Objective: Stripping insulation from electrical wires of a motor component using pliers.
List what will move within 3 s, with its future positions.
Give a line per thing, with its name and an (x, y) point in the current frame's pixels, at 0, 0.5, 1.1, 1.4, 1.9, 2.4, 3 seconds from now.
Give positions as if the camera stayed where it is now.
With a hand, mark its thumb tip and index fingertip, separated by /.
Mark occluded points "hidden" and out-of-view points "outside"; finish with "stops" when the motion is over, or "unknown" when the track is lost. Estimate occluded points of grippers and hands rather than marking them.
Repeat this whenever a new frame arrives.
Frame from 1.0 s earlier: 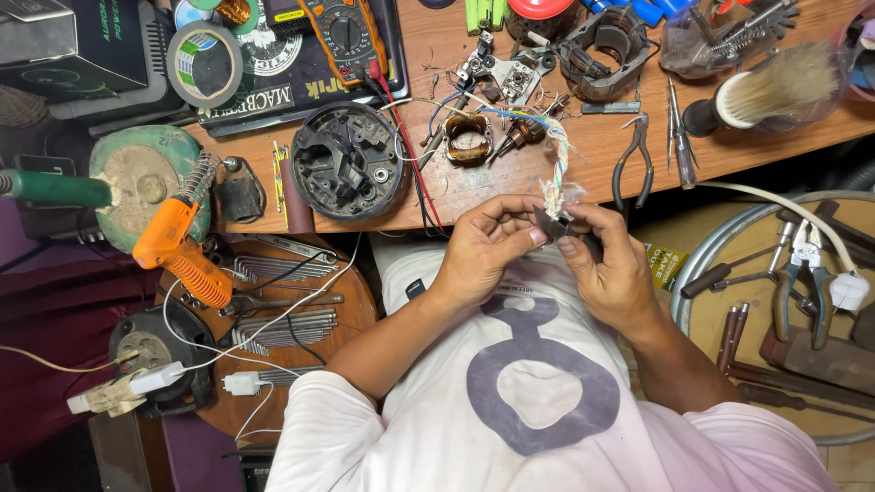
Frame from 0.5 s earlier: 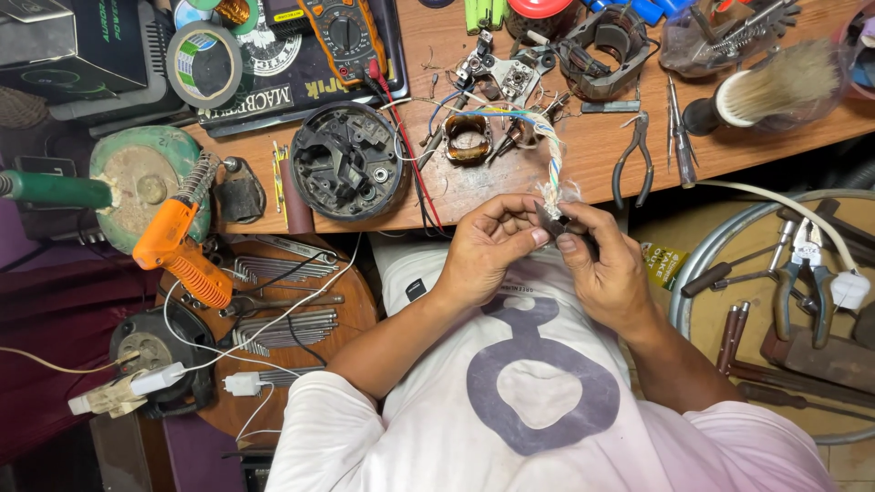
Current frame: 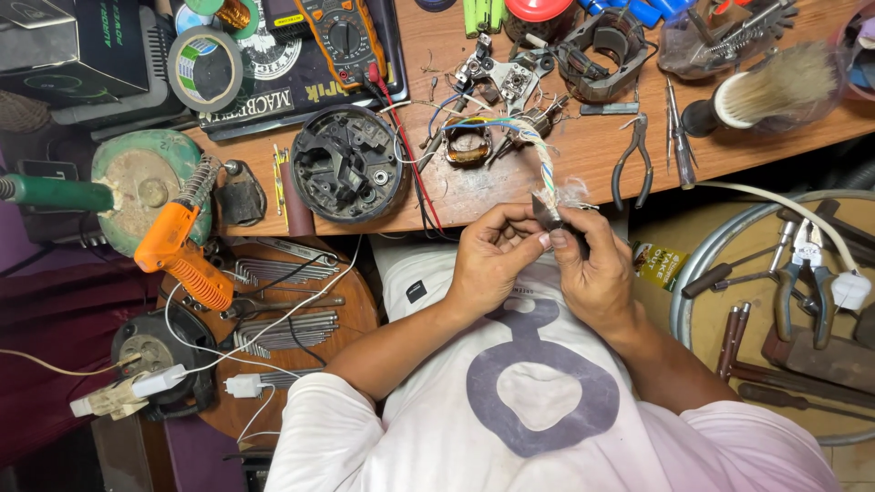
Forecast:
dark metal cutting tool: (558, 223) (570, 233) (562, 232) (562, 229) (562, 236) (575, 231) (565, 230)
left hand: (548, 237)/(540, 213) (545, 238)/(539, 209) (541, 237)/(536, 209) (543, 237)/(537, 209) (547, 237)/(541, 210) (539, 235)/(538, 206) (529, 227)/(526, 201)
right hand: (559, 232)/(560, 208) (586, 216)/(566, 218) (560, 237)/(568, 204) (558, 230)/(557, 203) (570, 228)/(559, 214) (585, 222)/(569, 199) (566, 238)/(563, 207)

